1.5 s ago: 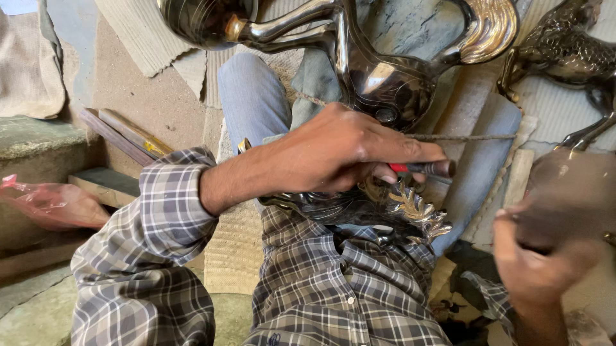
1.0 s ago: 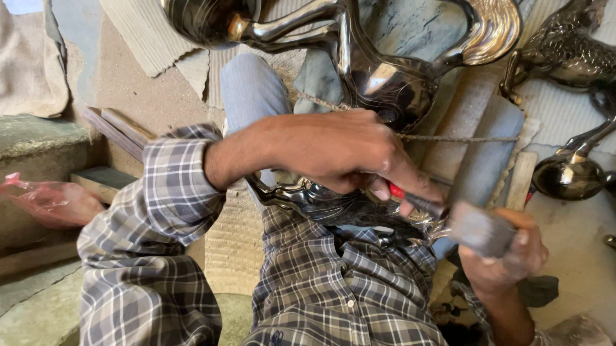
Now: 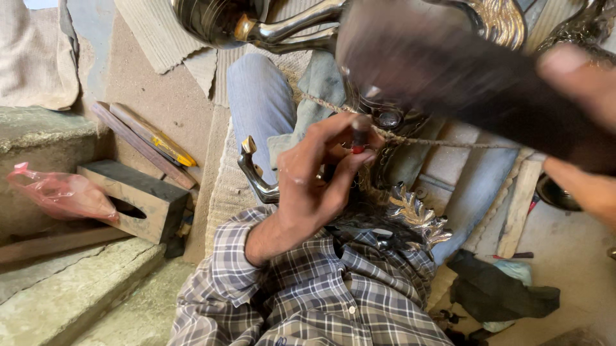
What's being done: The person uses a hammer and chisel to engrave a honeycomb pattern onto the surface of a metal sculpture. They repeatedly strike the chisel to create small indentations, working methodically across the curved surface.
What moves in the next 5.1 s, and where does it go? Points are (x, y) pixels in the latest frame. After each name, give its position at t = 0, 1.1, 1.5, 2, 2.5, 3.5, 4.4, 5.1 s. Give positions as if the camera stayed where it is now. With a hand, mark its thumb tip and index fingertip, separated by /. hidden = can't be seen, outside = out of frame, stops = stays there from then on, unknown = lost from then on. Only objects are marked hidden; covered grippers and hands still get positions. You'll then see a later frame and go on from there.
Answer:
metal chisel with red band: (359, 140) (361, 142) (362, 143) (382, 138) (422, 157) (433, 193) (390, 143) (354, 146)
dark wooden mallet bar: (481, 85) (451, 133) (469, 119) (564, 76) (560, 146) (508, 236) (480, 134) (457, 119)
left hand: (363, 151)/(357, 122) (359, 155)/(329, 135) (368, 152)/(366, 118) (375, 159)/(378, 116) (394, 166)/(430, 148) (399, 170)/(451, 189) (379, 152)/(405, 118) (363, 149)/(345, 120)
right hand: (527, 157)/(504, 113) (531, 154)/(496, 106) (540, 152)/(506, 97) (543, 178)/(541, 137) (508, 220)/(543, 170) (469, 224)/(512, 227) (510, 193)/(525, 152) (529, 154)/(501, 111)

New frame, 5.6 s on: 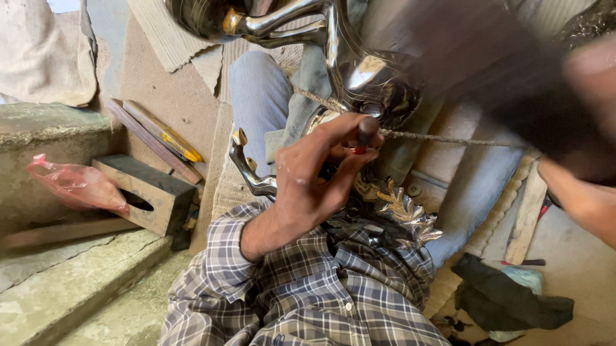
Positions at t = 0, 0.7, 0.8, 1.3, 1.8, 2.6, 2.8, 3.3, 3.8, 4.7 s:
metal chisel with red band: (363, 139) (397, 142) (405, 145) (424, 185) (411, 218) (420, 167) (420, 166) (407, 150) (393, 146) (419, 169)
dark wooden mallet bar: (515, 86) (500, 130) (563, 113) (551, 216) (532, 282) (552, 214) (538, 257) (562, 165) (554, 147) (565, 190)
left hand: (364, 151)/(363, 118) (379, 154)/(409, 116) (387, 160)/(417, 123) (404, 187)/(452, 171) (388, 215)/(438, 222) (391, 173)/(449, 148) (383, 172)/(444, 148) (388, 164)/(423, 128) (385, 161)/(399, 125) (398, 177)/(445, 151)
right hand: (540, 161)/(532, 96) (525, 191)/(540, 172) (513, 195)/(534, 172) (480, 223)/(566, 209) (482, 227)/(515, 234) (481, 225)/(563, 220) (505, 234)/(604, 236) (491, 207)/(573, 162) (515, 200)/(574, 172) (487, 220)/(548, 189)

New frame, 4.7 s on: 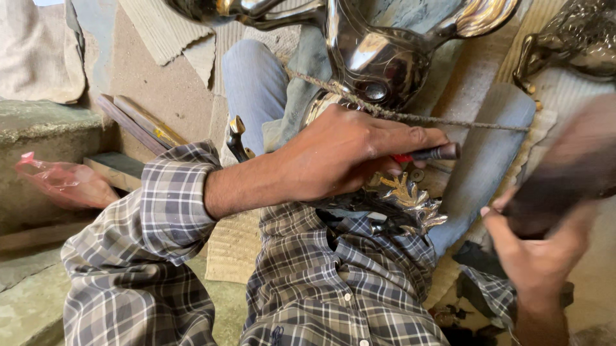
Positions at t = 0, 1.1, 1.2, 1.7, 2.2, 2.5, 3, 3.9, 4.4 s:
metal chisel with red band: (422, 155) (392, 131) (390, 132) (376, 136) (341, 148) (358, 125) (429, 173) (423, 167) (394, 140)
dark wooden mallet bar: (566, 173) (522, 172) (533, 151) (524, 86) (447, 98) (597, 120) (519, 217) (568, 206) (585, 177)
left hand: (400, 164)/(448, 135) (385, 141)/(401, 109) (385, 148)/(400, 107) (372, 143)/(379, 109) (355, 152)/(329, 137) (363, 141)/(358, 112) (397, 173)/(457, 166) (395, 164)/(446, 154) (379, 149)/(412, 120)
right hand: (488, 206)/(549, 173) (500, 197)/(562, 180) (516, 187)/(579, 166) (533, 162)/(537, 104) (544, 147)/(506, 96) (526, 207)/(536, 149) (449, 243)/(504, 222) (486, 231)/(579, 205) (524, 200)/(541, 196)

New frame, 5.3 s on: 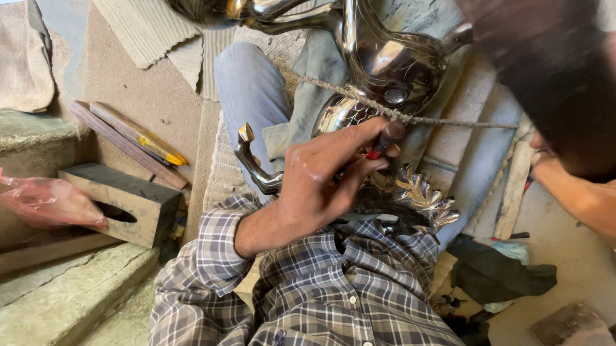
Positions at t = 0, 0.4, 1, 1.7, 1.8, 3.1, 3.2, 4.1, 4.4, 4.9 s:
metal chisel with red band: (382, 144) (354, 153) (365, 142) (429, 172) (429, 177) (334, 155) (334, 153) (357, 156) (363, 157) (421, 155)
dark wooden mallet bar: (553, 77) (482, 66) (477, 110) (554, 250) (564, 234) (507, 127) (479, 119) (432, 135) (470, 134) (533, 177)
left hand: (375, 159)/(381, 121) (362, 159)/(351, 138) (371, 155)/(363, 129) (407, 175)/(454, 166) (401, 169)/(452, 166) (356, 161)/(325, 137) (358, 161)/(325, 138) (357, 171)/(311, 144) (368, 167)/(360, 138) (402, 154)/(445, 143)
right hand: (532, 158)/(528, 130) (546, 147)/(533, 98) (537, 168)/(532, 100) (510, 231)/(585, 232) (495, 227)/(566, 223) (510, 176)/(557, 131) (520, 172)/(540, 116) (539, 155)/(468, 123) (588, 164)/(519, 120) (498, 219)/(557, 191)

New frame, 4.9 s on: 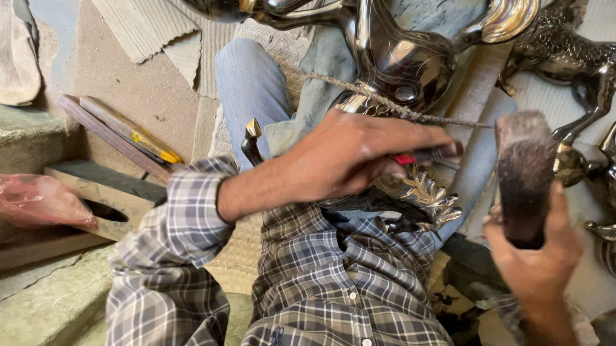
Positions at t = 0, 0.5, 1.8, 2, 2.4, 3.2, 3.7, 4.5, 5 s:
metal chisel with red band: (423, 155) (428, 190) (377, 142) (358, 142) (342, 150) (361, 150) (399, 142) (427, 194) (425, 191)
dark wooden mallet bar: (525, 178) (550, 274) (491, 109) (553, 69) (443, 123) (449, 118) (532, 86) (578, 270) (555, 246)
left hand: (404, 154)/(448, 143) (399, 191)/(456, 184) (373, 157)/(373, 120) (361, 153)/(355, 123) (359, 153)/(328, 133) (370, 157)/(358, 133) (385, 156)/(404, 122) (407, 193)/(462, 191) (399, 188)/(451, 184)
right hand: (491, 218)/(548, 191) (503, 251)/(592, 261) (542, 176)/(535, 113) (543, 157)/(513, 98) (559, 150)/(479, 106) (554, 148)/(513, 101) (547, 164)/(566, 92) (522, 244)/(592, 246) (504, 228)/(520, 229)

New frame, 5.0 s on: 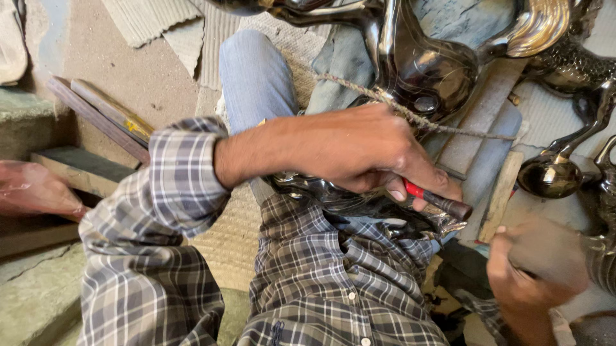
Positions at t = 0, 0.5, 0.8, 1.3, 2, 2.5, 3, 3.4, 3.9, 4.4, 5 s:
metal chisel with red band: (431, 198) (416, 161) (394, 148) (361, 136) (377, 131) (406, 136) (431, 162) (443, 159) (436, 202) (439, 176) (372, 131)
dark wooden mallet bar: (549, 255) (590, 197) (561, 100) (468, 112) (485, 99) (500, 137) (514, 173) (523, 185) (560, 286) (518, 197) (498, 115)
left hand: (404, 193)/(458, 192) (384, 166)/(418, 143) (386, 160)/(400, 127) (371, 151)/(356, 125) (383, 145)/(378, 110) (396, 158)/(408, 118) (411, 164)/(463, 150) (417, 163)/(474, 145) (409, 194)/(465, 213) (388, 149)/(459, 160) (378, 148)/(369, 114)
right hand: (500, 235)/(516, 237) (532, 211)/(548, 205) (545, 180)/(553, 139) (559, 148)/(525, 99) (556, 149)/(543, 107) (562, 184)/(584, 146) (520, 228)/(548, 192) (487, 222)/(553, 191) (500, 240)/(548, 250) (506, 216)/(572, 214) (536, 176)/(561, 125)

